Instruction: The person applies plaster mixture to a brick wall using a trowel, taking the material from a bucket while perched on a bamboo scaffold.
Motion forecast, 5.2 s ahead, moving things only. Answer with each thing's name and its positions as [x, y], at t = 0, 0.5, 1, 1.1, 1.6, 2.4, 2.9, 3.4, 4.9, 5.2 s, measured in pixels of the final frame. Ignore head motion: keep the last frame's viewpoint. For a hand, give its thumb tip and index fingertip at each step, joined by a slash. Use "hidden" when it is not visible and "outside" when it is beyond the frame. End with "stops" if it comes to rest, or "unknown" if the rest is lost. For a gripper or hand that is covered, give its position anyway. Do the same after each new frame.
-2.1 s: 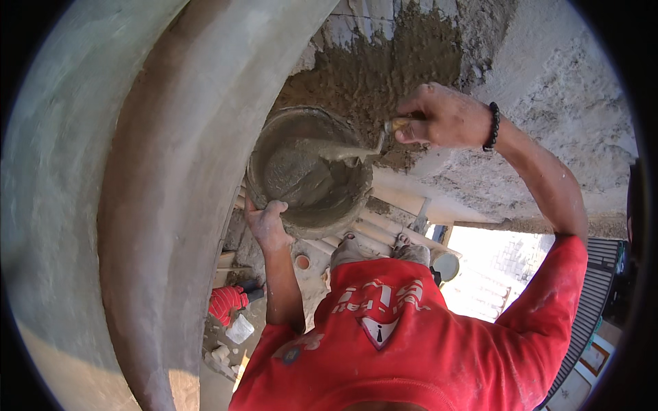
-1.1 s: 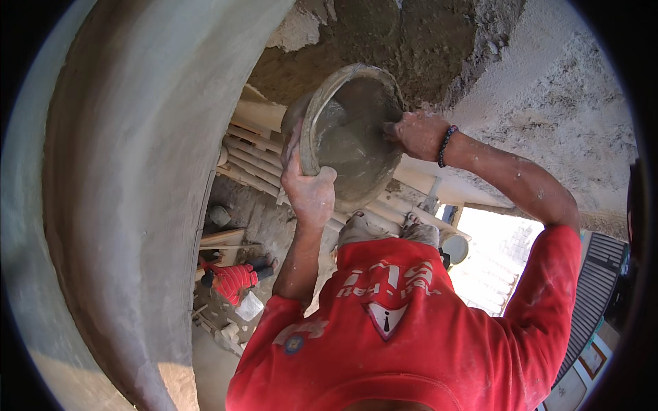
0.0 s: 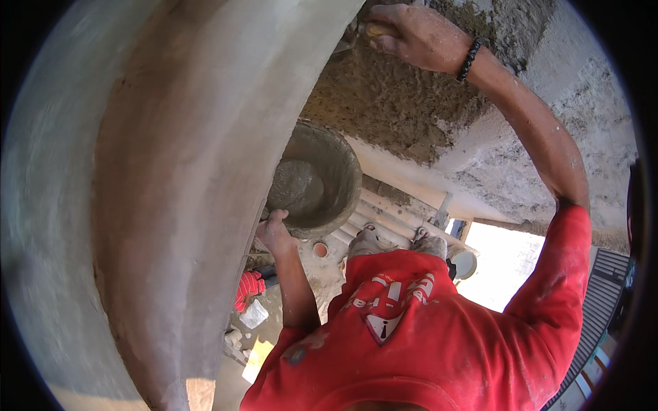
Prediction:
round plaster bucket: [306, 179] [340, 150] [339, 134] [338, 132] [350, 145] [356, 153] [348, 151] [330, 150] [317, 164] [333, 160]
wooden-handled trowel: [355, 35] [363, 171] [332, 140] [324, 142] [360, 144] [366, 170] [371, 146] [335, 169] [364, 130] [354, 142]
left hand: [281, 213]/[259, 195] [325, 187]/[302, 167] [312, 178]/[290, 153] [306, 176]/[287, 150] [319, 178]/[306, 153] [332, 180]/[319, 153] [331, 179]/[318, 153] [307, 180]/[288, 155] [296, 189]/[278, 170] [311, 186]/[298, 163]
right hand: [381, 42]/[379, 29] [370, 184]/[368, 183] [354, 181]/[346, 155] [366, 180]/[351, 160] [403, 161]/[388, 151] [399, 177]/[389, 165] [393, 149]/[391, 145] [368, 175]/[363, 167] [402, 137]/[393, 128] [364, 149]/[361, 147]

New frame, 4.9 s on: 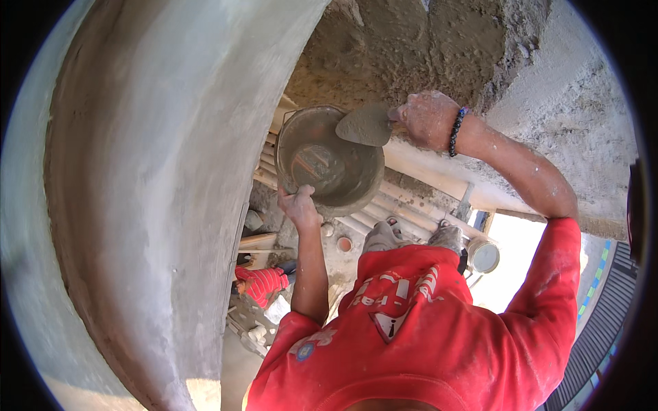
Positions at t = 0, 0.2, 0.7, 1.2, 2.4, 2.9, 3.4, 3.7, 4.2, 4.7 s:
round plaster bucket: [329, 161] [345, 156] [346, 149] [319, 155] [344, 149] [351, 149] [309, 181] [315, 179] [341, 148] [338, 142]
wooden-handled trowel: [373, 123] [365, 136] [358, 162] [324, 148] [384, 128] [371, 179] [352, 179] [367, 73] [359, 168] [330, 156]
left hand: [309, 188]/[291, 170] [324, 183]/[309, 161] [325, 181]/[308, 156] [299, 190]/[276, 173] [327, 181]/[310, 159] [326, 178]/[310, 155] [289, 211]/[267, 195] [297, 210]/[280, 194] [327, 186]/[309, 169] [313, 177]/[300, 154]
right hand: [412, 128]/[403, 119] [376, 143]/[373, 141] [391, 162]/[383, 155] [371, 158]/[353, 139] [405, 131]/[399, 122] [410, 187]/[391, 173] [405, 155]/[384, 141] [420, 75]/[410, 66] [363, 175]/[361, 176] [369, 179]/[356, 161]

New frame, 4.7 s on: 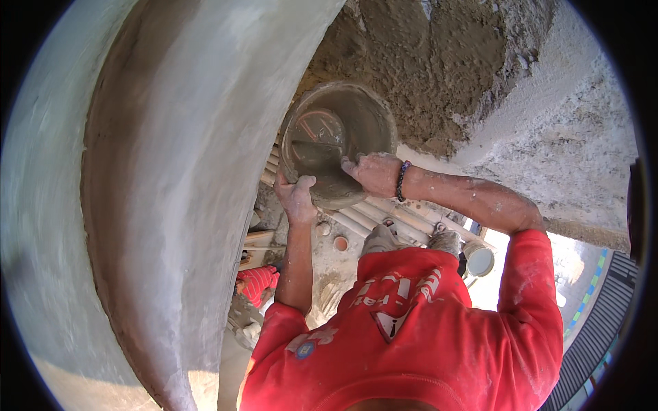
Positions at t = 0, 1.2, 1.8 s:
round plaster bucket: [338, 145] [371, 151] [367, 152]
wooden-handled trowel: [329, 157] [375, 139] [379, 151]
left hand: [312, 178]/[300, 155] [343, 175]/[333, 148] [345, 178]/[333, 152]
right hand: [367, 181]/[355, 164] [413, 160]/[404, 146] [411, 171]/[406, 157]

